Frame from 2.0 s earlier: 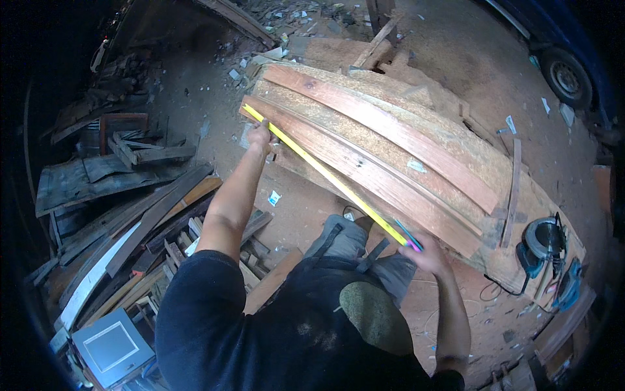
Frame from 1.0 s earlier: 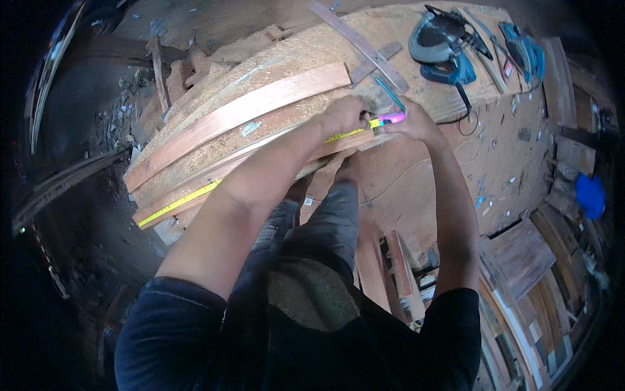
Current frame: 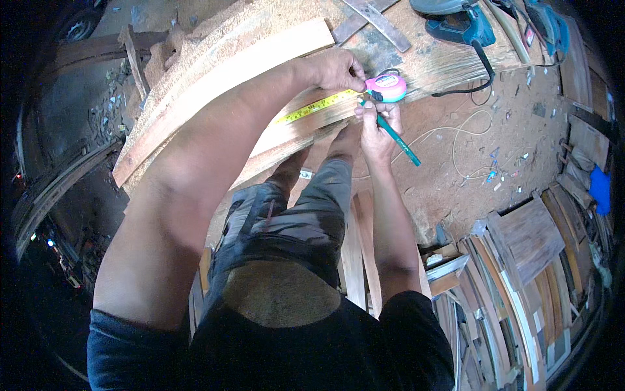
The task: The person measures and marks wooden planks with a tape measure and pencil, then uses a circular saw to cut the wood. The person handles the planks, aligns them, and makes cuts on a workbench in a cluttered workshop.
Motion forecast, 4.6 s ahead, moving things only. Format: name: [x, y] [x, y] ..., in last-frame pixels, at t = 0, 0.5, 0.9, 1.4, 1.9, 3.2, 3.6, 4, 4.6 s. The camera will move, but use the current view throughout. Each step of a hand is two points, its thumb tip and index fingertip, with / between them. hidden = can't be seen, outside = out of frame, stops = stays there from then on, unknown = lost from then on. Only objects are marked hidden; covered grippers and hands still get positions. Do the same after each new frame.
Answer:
pink tape measure: [387, 88] [386, 85] [387, 85] [387, 84] [387, 85] [386, 84] [382, 85] [255, 55] [226, 92]
green carpenter pencil: [393, 134] [388, 131] [388, 131] [386, 130] [385, 136] [383, 134] [421, 80] [356, 9] [370, 42]
left hand: [362, 91]/[359, 86] [361, 91]/[358, 84] [362, 90]/[359, 84] [363, 91]/[360, 84] [362, 93]/[359, 85] [362, 91]/[359, 84] [359, 92]/[357, 84] [277, 68]/[266, 44] [236, 101]/[221, 73]
right hand: [366, 104]/[370, 104] [358, 104]/[365, 105] [357, 104]/[364, 105] [356, 104]/[362, 103] [355, 107]/[364, 107] [356, 106]/[363, 107] [402, 84]/[395, 79] [355, 29]/[362, 32] [380, 57]/[391, 44]

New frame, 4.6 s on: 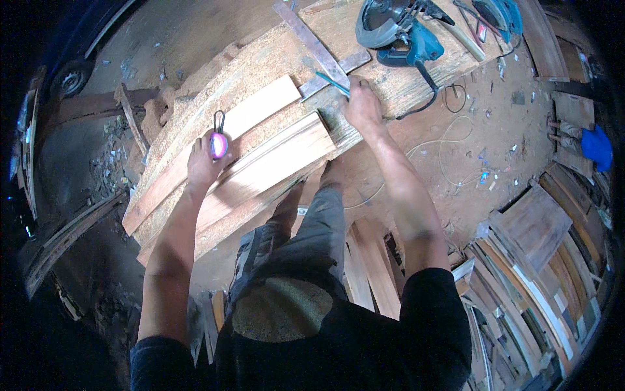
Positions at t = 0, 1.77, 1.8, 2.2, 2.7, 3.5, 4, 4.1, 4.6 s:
green carpenter pencil: [334, 84] [558, 69] [560, 70] [479, 166] [336, 168] [340, 169] [341, 168] [342, 168] [371, 142]
metal try square with red handle: [477, 23] [529, 46] [534, 47] [461, 97] [298, 128] [300, 120] stops
stack of wooden planks: [239, 184] [225, 193] [225, 191] stops
left hand: [228, 153]/[212, 129] [293, 175]/[280, 137] [294, 174]/[281, 136] [296, 171]/[283, 135] [302, 189]/[310, 153] [302, 188]/[317, 149] stops
right hand: [344, 97]/[352, 82] [539, 60]/[538, 64] [543, 63]/[545, 70] [452, 141]/[451, 143] [311, 168]/[313, 165] [316, 164]/[317, 160] [316, 165]/[316, 161] [317, 164]/[317, 161] [360, 136]/[349, 137]

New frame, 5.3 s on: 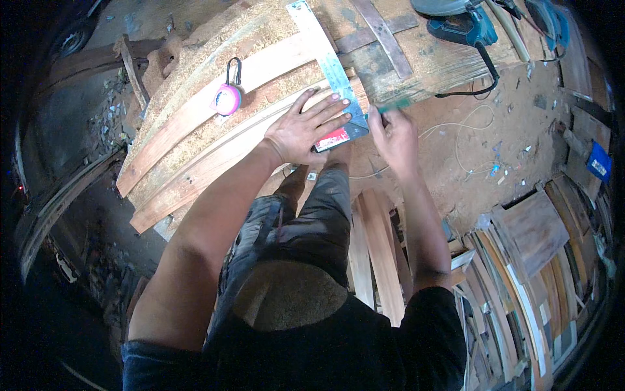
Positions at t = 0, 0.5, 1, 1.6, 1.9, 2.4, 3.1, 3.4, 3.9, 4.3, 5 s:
green carpenter pencil: [391, 107] [416, 85] [361, 116] [329, 107] [311, 102] [284, 97] [302, 81] [298, 104] [299, 113] [323, 85] [336, 100]
metal try square with red handle: [333, 74] [334, 74] [339, 71] outside outside outside stops
stack of wooden planks: [234, 147] [234, 147] [234, 147] [234, 147] [232, 153] [215, 152] [223, 147] [235, 168] [226, 173] [239, 152] [244, 145]
right hand: [373, 110]/[374, 110] [386, 88]/[383, 85] [345, 131]/[349, 122] [398, 0]/outside [331, 44]/[340, 23] [307, 133]/[285, 93] [314, 120]/[302, 84] [317, 138]/[301, 106] [316, 144]/[299, 117] [323, 114]/[323, 86] [348, 126]/[338, 94]

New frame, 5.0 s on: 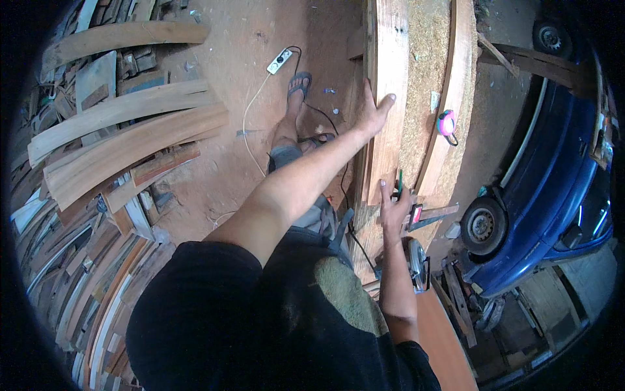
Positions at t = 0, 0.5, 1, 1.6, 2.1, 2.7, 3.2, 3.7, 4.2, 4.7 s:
green carpenter pencil: [399, 185] [377, 191] [386, 192] [389, 198] [387, 197] [419, 168] outside outside outside outside
stack of wooden planks: [391, 73] [389, 74] [395, 80] [399, 83] [398, 79] [379, 42] [393, 3] outside stops
left hand: [396, 94]/[365, 76] [396, 99]/[363, 80] [400, 97]/[368, 77] [377, 182]/[365, 171] [378, 184]/[362, 172] [363, 76]/[340, 75] outside outside outside outside
right hand: [381, 184]/[396, 183] [363, 195]/[395, 189] [364, 195]/[398, 185] [367, 201]/[391, 188] [366, 202]/[390, 188] [405, 164]/[426, 159] outside outside outside outside

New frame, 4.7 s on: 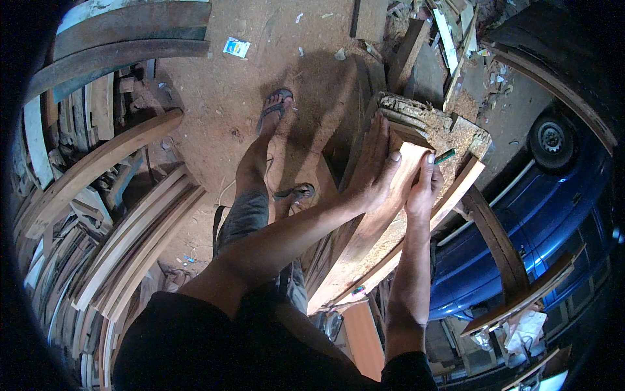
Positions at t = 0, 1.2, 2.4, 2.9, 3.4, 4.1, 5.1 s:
green carpenter pencil: [443, 157] [441, 132] [431, 161] [431, 140] [430, 140] [429, 150] hidden
stack of wooden planks: [367, 230] [364, 220] [373, 231] [364, 234] [364, 235] [368, 238] [315, 233]
left hand: [395, 157]/[378, 123] [387, 117]/[393, 123] [399, 167]/[378, 127] [402, 163]/[380, 128] [404, 166]/[384, 129] [397, 159]/[381, 121] [363, 178]/[358, 162]
right hand: [430, 156]/[412, 157] [446, 145]/[421, 131] [415, 162]/[412, 156] [416, 157]/[412, 149] [417, 156]/[413, 147] [413, 155]/[411, 147] [339, 310]/[333, 309]

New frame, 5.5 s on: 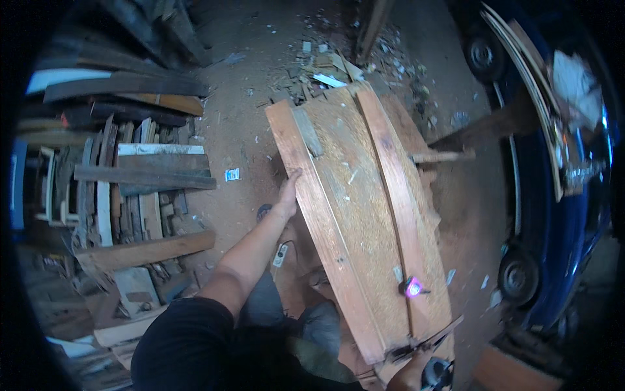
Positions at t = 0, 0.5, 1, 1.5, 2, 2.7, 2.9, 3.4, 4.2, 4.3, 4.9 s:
green carpenter pencil: hidden hidden [287, 102] [297, 100] [316, 92] [279, 87] [280, 91] [284, 92] [295, 85] [327, 104] [339, 343]
metal try square with red handle: [430, 344] [419, 159] [277, 104] [283, 103] [295, 92] [270, 94] [270, 94] [273, 94] [281, 76] [310, 82] [391, 296]
stack of wooden planks: [325, 235] [328, 209] [317, 207] [316, 194] [327, 189] [311, 173] [308, 171] [291, 163] [298, 165] [303, 172] [323, 226]
left hand: [302, 171]/[307, 172] [319, 171]/[312, 176] [321, 165]/[311, 168] [321, 179]/[309, 176] [327, 185]/[322, 187] [320, 165]/[300, 166] [314, 159]/[299, 164] [303, 140]/[285, 141] [301, 133]/[286, 133] [299, 134]/[286, 136] [283, 140]/[282, 141]
right hand: [434, 339]/[429, 335] [420, 199]/[426, 199] [286, 107]/[293, 107] [293, 106]/[298, 107] [309, 103]/[312, 104] [278, 93]/[285, 93] [276, 95]/[286, 96] [280, 99]/[287, 98] [288, 92]/[293, 91] [315, 108]/[318, 108] [345, 325]/[344, 327]

